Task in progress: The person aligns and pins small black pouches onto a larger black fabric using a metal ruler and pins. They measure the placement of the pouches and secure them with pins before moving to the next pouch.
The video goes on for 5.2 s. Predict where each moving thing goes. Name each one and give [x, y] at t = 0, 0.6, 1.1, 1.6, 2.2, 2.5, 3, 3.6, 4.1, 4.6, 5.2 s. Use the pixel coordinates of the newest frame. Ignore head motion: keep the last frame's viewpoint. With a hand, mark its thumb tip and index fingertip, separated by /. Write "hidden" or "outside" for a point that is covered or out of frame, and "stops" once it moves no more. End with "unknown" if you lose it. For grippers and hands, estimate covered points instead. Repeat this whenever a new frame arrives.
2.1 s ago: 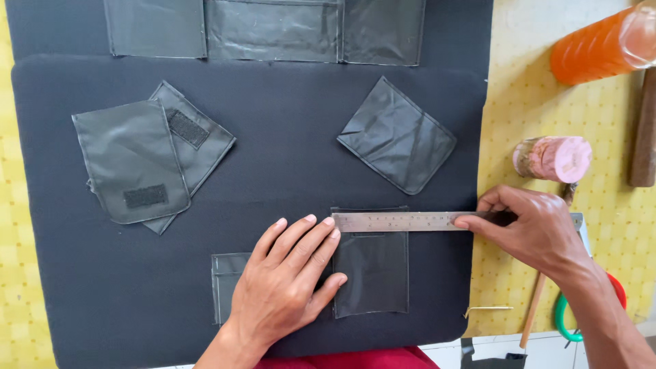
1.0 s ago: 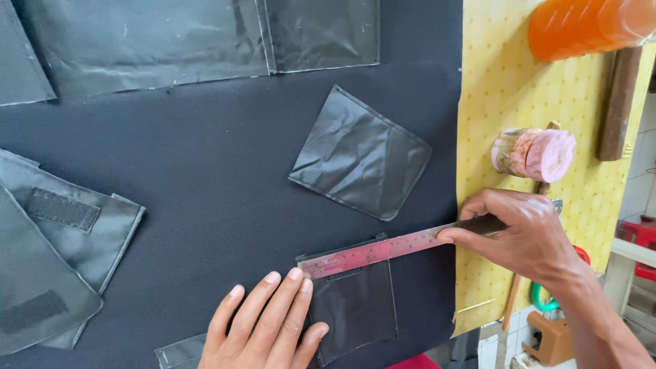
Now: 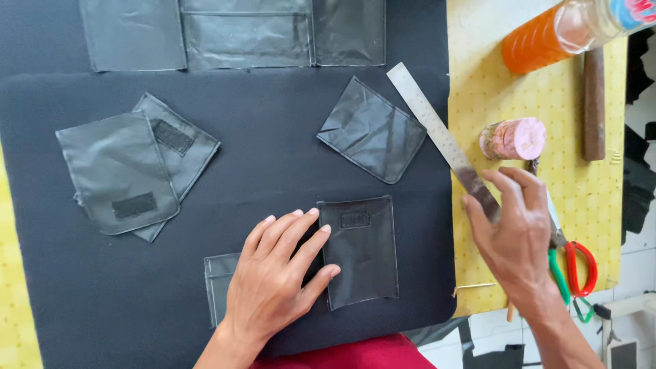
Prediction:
metal ruler: [455, 157] [466, 174] stops
black pouch flap with velcro patch: [372, 130] [374, 112] [371, 173] [350, 137] [353, 133] [354, 135] [350, 147] stops
left hand: [337, 263]/[326, 231] [332, 272]/[322, 240] [332, 210]/[349, 163] [335, 162]/[341, 151] [327, 164]/[320, 117] [324, 167]/[306, 105] [316, 237]/[319, 221] [324, 338]/[324, 328] [337, 326]/[337, 322] [337, 329]/[317, 333] [335, 338]/[326, 329]
right hand: [469, 196]/[486, 172] [386, 165]/[395, 161] [395, 202]/[422, 197] [428, 155]/[428, 116] [385, 166]/[388, 146] [380, 165]/[388, 157] [399, 181]/[402, 162] [413, 309]/[399, 305] [407, 320]/[397, 313] [421, 312]/[406, 311] [422, 314]/[402, 317]

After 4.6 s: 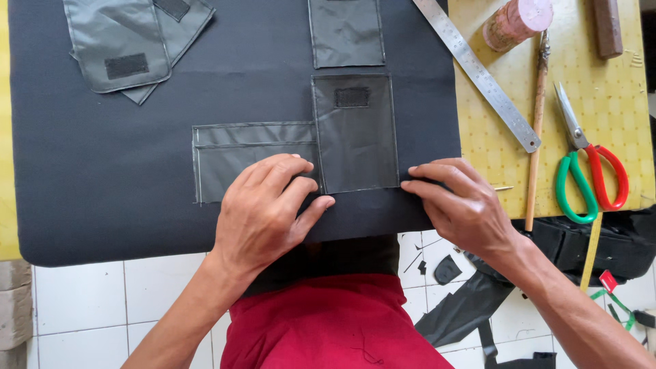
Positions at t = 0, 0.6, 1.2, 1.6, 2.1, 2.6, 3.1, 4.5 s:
metal ruler: [477, 72] [477, 72] [477, 72] [477, 72] [477, 72] [477, 72] [460, 39] outside
left hand: [329, 193]/[307, 194] [326, 196]/[317, 189] [304, 46]/[303, 11] [313, 47]/[310, 10] [332, 118]/[333, 87] [326, 124]/[337, 88] [327, 127]/[340, 85] [335, 110]/[347, 89]
right hand: [423, 186]/[406, 185] [424, 185]/[401, 192] [422, 30]/[424, 3] [380, 16]/outside [399, 73]/[389, 49] [381, 117]/[376, 86] [464, 87]/[482, 48] [491, 42]/[498, 24]

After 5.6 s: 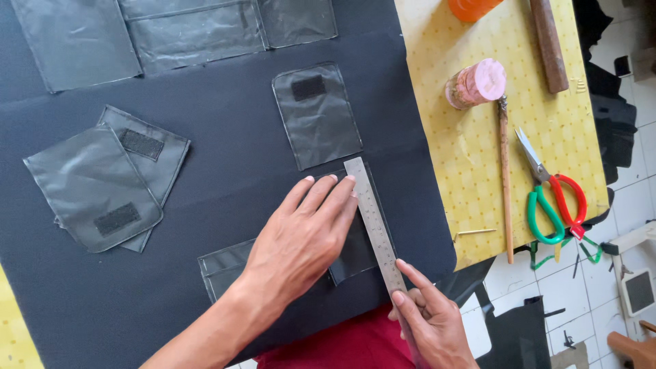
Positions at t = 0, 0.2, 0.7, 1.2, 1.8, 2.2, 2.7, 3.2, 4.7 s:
metal ruler: [387, 261] [384, 260] [382, 256] [384, 255] [384, 256] [384, 254] [382, 249] [379, 242] [380, 251]
thin gold marking pen refill: [476, 232] [476, 232] [476, 232] [476, 232] [479, 233] [490, 207] [474, 132] [404, 131] [464, 313]
left hand: [335, 223]/[354, 195] [362, 221]/[355, 181] [364, 218]/[352, 170] [380, 234]/[363, 189] stops
right hand: [396, 296]/[398, 259] [393, 297]/[396, 260] [391, 295]/[394, 260] [392, 298]/[395, 261] [483, 241]/[489, 231] [495, 219]/[496, 211] [448, 143]/[447, 134] [397, 127]/[380, 133] [448, 302]/[439, 311]

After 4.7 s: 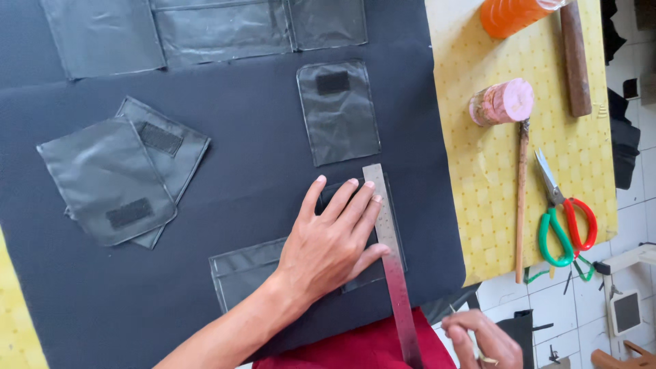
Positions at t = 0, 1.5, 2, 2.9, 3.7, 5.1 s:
metal ruler: [393, 268] [340, 292] [337, 289] [328, 295] [329, 288] [436, 204]
thin gold marking pen refill: [469, 334] outside outside [339, 186] [323, 185] [489, 210]
left hand: [389, 248]/[376, 201] [319, 231]/[306, 192] [318, 229]/[311, 201] [313, 234]/[307, 201] [317, 230]/[311, 196] [294, 210]/[280, 195]
right hand: [454, 322]/[444, 329] [359, 360]/[352, 359] [356, 365]/[352, 367] [334, 176]/[323, 175] [319, 182]/[315, 180] [469, 227]/[468, 200]

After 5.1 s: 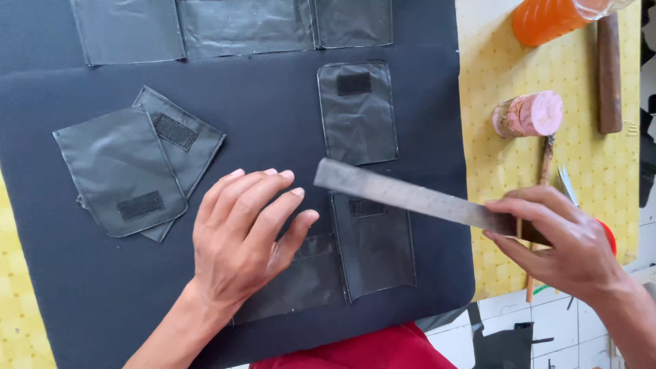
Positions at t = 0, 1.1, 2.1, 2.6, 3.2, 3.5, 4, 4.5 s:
metal ruler: [456, 210] [436, 165] [420, 160] [416, 158] [409, 159] [412, 161] [422, 162] [425, 166]
thin gold marking pen refill: [520, 223] [471, 156] [415, 174] [413, 176] [359, 179] [405, 175] [357, 174] [458, 155]
left hand: [313, 209]/[300, 193] [339, 186]/[328, 182] [336, 187]/[323, 185] [336, 189]/[322, 185] [331, 185]/[318, 186] [334, 187]/[318, 189] [336, 188]/[321, 187] [338, 189]/[324, 185]
right hand: [490, 237]/[491, 210] [456, 182]/[452, 164] [415, 180]/[403, 178] [411, 185]/[399, 180] [359, 185]/[350, 185] [405, 184]/[392, 181] [359, 181]/[347, 182] [450, 164]/[439, 158]

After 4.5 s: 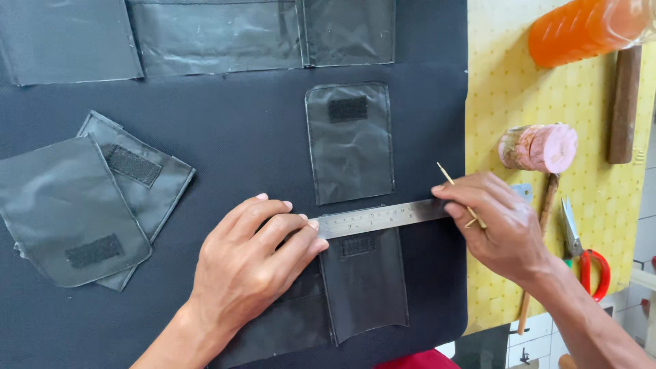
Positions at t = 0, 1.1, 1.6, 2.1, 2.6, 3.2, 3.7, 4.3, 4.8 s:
metal ruler: [424, 210] [424, 212] [421, 197] [419, 188] [416, 189] stops
black pouch flap with velcro patch: [350, 144] [350, 144] [356, 131] [351, 125] stops
thin gold marking pen refill: [460, 195] [434, 210] [432, 185] [431, 176] [431, 178] [430, 177] [431, 176] [456, 158] [447, 160]
left hand: [325, 235]/[309, 230] [326, 233]/[312, 230] [312, 211]/[310, 208] [306, 211]/[306, 207] [304, 207]/[305, 208] stops
right hand: [451, 205]/[439, 195] [434, 217]/[424, 213] [421, 204]/[417, 187] [422, 186]/[415, 176] [421, 185]/[414, 179] [421, 186]/[415, 179] [420, 186]/[417, 178] [424, 191]/[448, 154] [422, 186]/[438, 158]

